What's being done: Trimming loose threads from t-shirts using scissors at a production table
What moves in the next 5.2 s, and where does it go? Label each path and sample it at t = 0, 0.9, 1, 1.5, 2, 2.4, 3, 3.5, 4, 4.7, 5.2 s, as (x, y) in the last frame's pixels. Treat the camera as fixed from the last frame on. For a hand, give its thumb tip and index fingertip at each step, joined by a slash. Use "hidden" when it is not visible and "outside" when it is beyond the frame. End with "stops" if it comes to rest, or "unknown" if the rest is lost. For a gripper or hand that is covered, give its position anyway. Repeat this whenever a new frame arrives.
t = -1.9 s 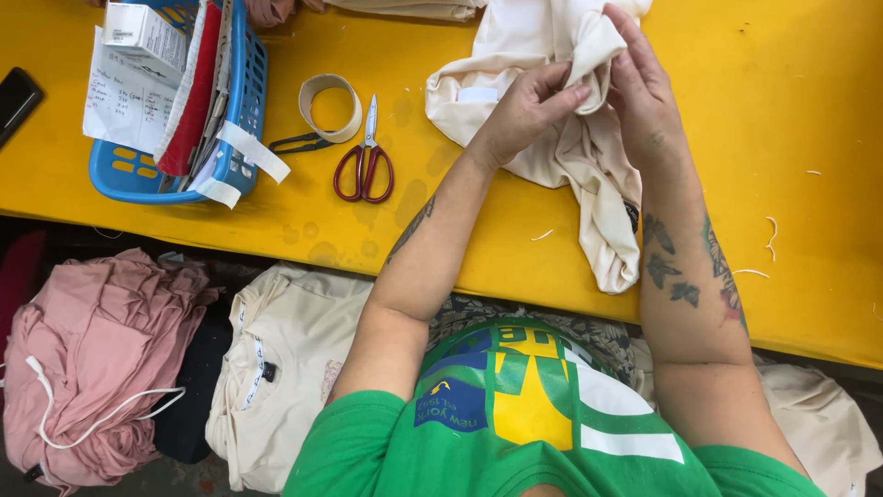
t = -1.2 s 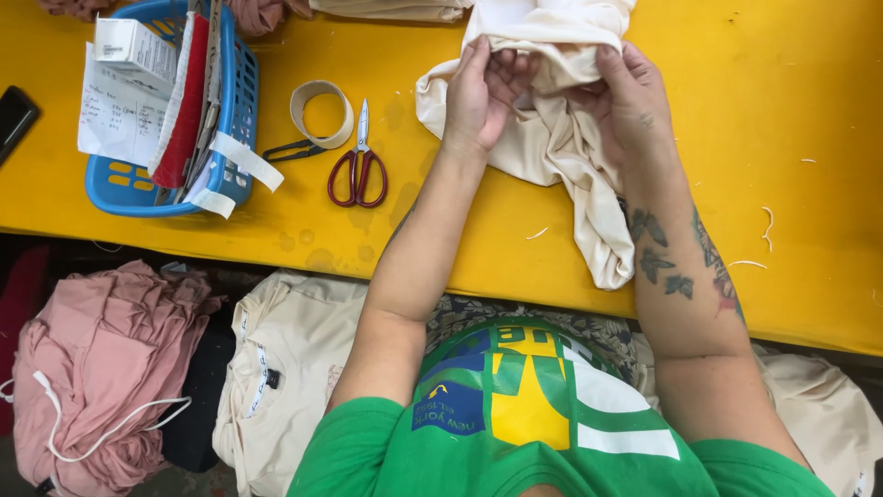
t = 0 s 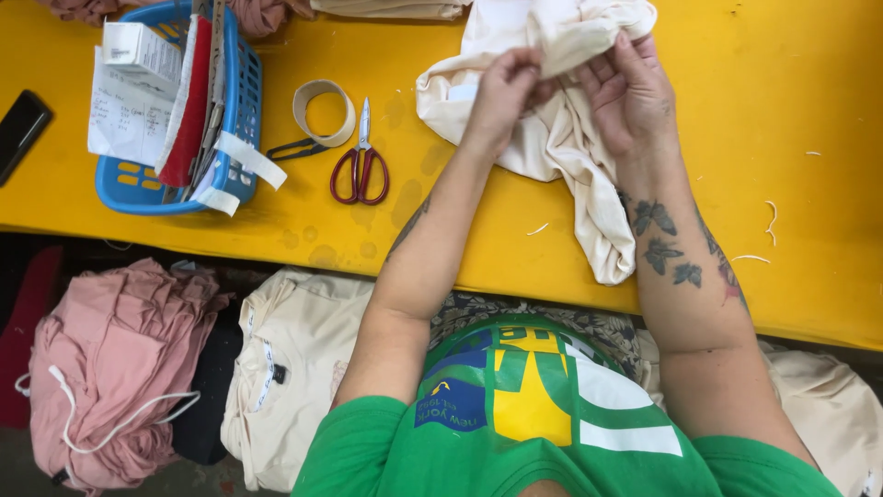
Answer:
red-handled scissors: (362, 156) (432, 119) (486, 118) (510, 101) (513, 96) (512, 87) (515, 90) (505, 85) (503, 84) (503, 100) (509, 100)
left hand: (538, 70)/(545, 57) (448, 139)/(434, 127) (479, 141)/(474, 121) (487, 137)/(494, 104) (485, 131)/(494, 100) (480, 124)/(494, 88) (490, 118)/(495, 96) (488, 121)/(491, 85) (467, 93)/(479, 67) (481, 137)/(488, 97) (487, 134)/(496, 101)
right hand: (617, 36)/(620, 17) (588, 43)/(598, 18) (589, 43)/(599, 15) (588, 42)/(597, 22) (583, 42)/(593, 28) (587, 41)/(597, 27) (569, 46)/(577, 29) (584, 36)/(592, 34) (574, 49)/(581, 35) (588, 43)/(609, 17) (587, 45)/(602, 23)

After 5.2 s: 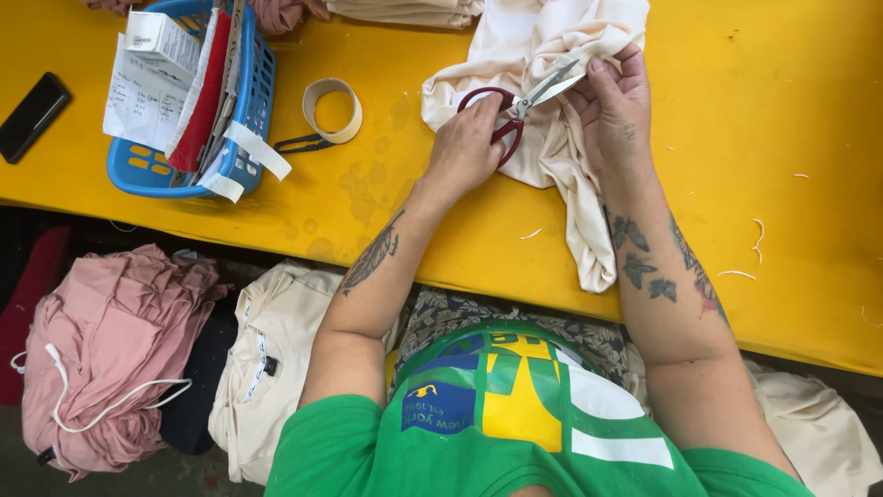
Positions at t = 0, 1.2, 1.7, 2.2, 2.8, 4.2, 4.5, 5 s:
red-handled scissors: (515, 109) (392, 100) (392, 100) (392, 100) (392, 100) (483, 79) (497, 72) (522, 70)
left hand: (491, 142)/(501, 110) (574, 107)/(571, 99) (561, 56)/(560, 54) (538, 59)/(537, 41) (571, 67)/(565, 55) (469, 103)/(469, 76) (462, 74)/(478, 39) (497, 69)/(503, 41)
right hand: (591, 60)/(606, 40) (661, 40)/(618, 22) (669, 34)/(616, 13) (666, 48)/(627, 61) (587, 66)/(599, 49) (602, 59)/(603, 44) stops

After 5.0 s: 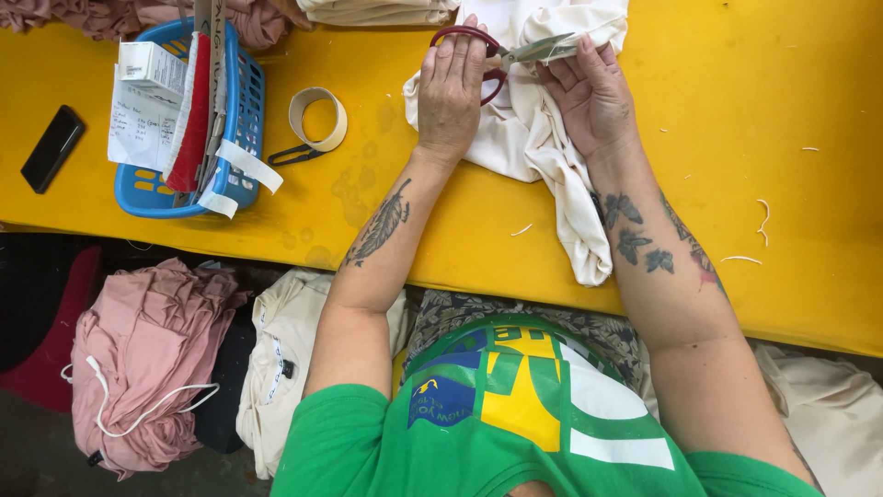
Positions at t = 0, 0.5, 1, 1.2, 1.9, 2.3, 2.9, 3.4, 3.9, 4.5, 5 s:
red-handled scissors: (499, 58) (487, 66) (407, 73) (397, 115) stops
cream t-shirt with pink logo: (533, 104) (532, 103) (529, 99) (538, 95) (525, 104) (537, 109) (622, 94) (628, 92) (631, 92) (628, 85) (626, 87)
left hand: (477, 60)/(479, 31) (460, 70)/(467, 39) (419, 70)/(404, 49) (519, 61)/(523, 51) (453, 35)/(481, 31) (507, 78)/(517, 65) (540, 105)/(554, 111) (475, 38)/(478, 16) (544, 75)/(536, 77) (498, 50)/(493, 37) (491, 57)/(492, 44)
right hand: (582, 40)/(579, 27) (586, 39)/(582, 34) (569, 44)/(556, 29) (552, 84)/(531, 79) (622, 28)/(586, 73) (584, 98)/(593, 83) (598, 35)/(601, 12) (533, 75)/(537, 61) (545, 57)/(554, 61) (618, 13)/(576, 7) (627, 11)/(571, 10)

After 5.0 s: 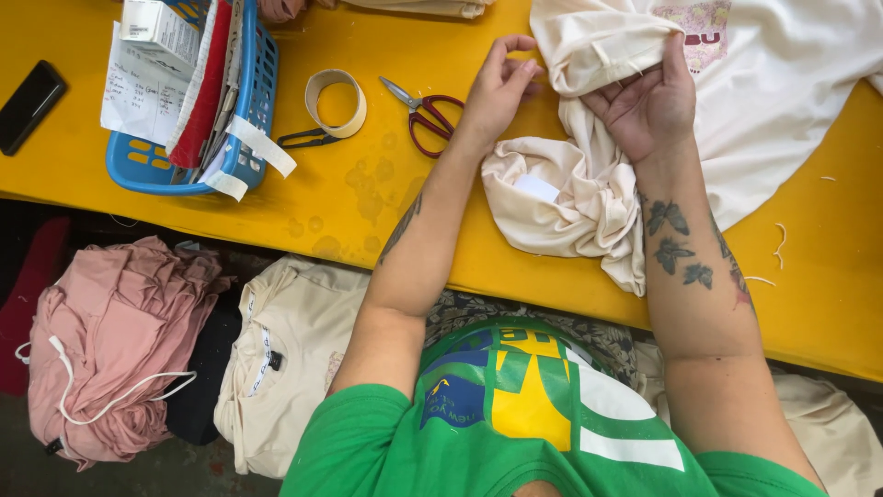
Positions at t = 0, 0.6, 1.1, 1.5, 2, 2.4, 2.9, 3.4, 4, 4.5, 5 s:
red-handled scissors: (425, 115) (465, 95) (489, 83) (476, 77) (534, 77) (538, 77) (537, 83) stops
cream t-shirt with pink logo: (662, 110) (672, 120) (683, 125) stops
left hand: (527, 65)/(529, 51) (444, 126)/(439, 100) (454, 98)/(450, 70) (473, 103)/(453, 105) (490, 105)/(518, 65) (499, 109)/(524, 68) (498, 111)/(523, 75) (503, 118)/(521, 81) (507, 119)/(521, 88) (497, 118)/(514, 89) (499, 118)/(519, 89)
right hand: (676, 36)/(614, 27) (601, 69)/(608, 39) (601, 66)/(609, 40) (597, 69)/(610, 41) (594, 78)/(596, 52) (593, 78)/(596, 50) (593, 73)/(597, 54) (587, 74)/(601, 46) (588, 75)/(603, 44) (594, 68)/(607, 39) (588, 74)/(602, 43)

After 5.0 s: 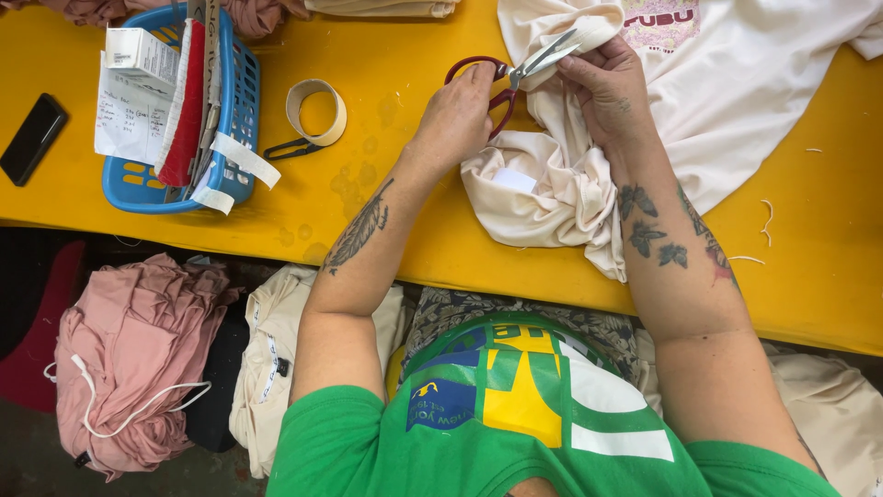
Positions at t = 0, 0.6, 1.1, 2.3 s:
red-handled scissors: (509, 79) (499, 73) (495, 66) (505, 81)
left hand: (475, 114)/(493, 83) (469, 110)/(486, 69) (469, 98)/(479, 70) (475, 110)/(489, 84)

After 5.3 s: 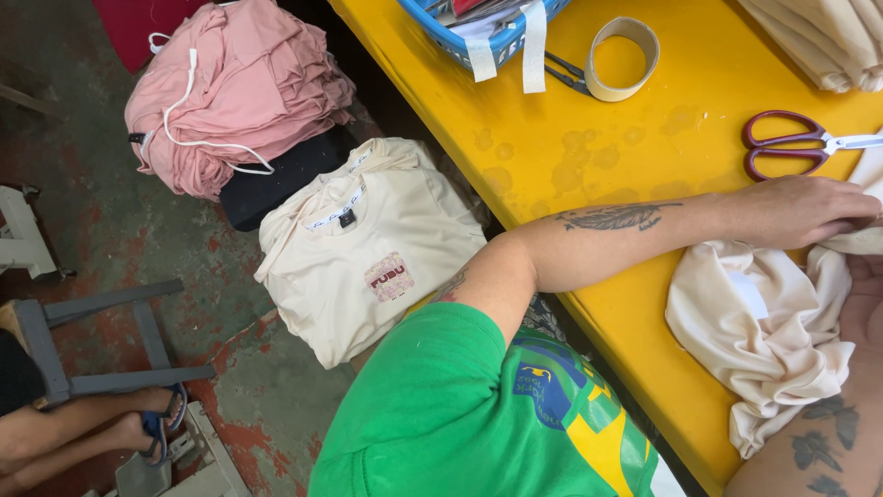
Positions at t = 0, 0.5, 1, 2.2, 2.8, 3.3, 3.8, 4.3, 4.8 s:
cream t-shirt with pink logo: (793, 304) (795, 303) (799, 304) (834, 295) stops
left hand: (861, 225)/(867, 233) (863, 225)/(880, 229) (859, 226)/(880, 230) (872, 185)/(876, 203) outside outside stops

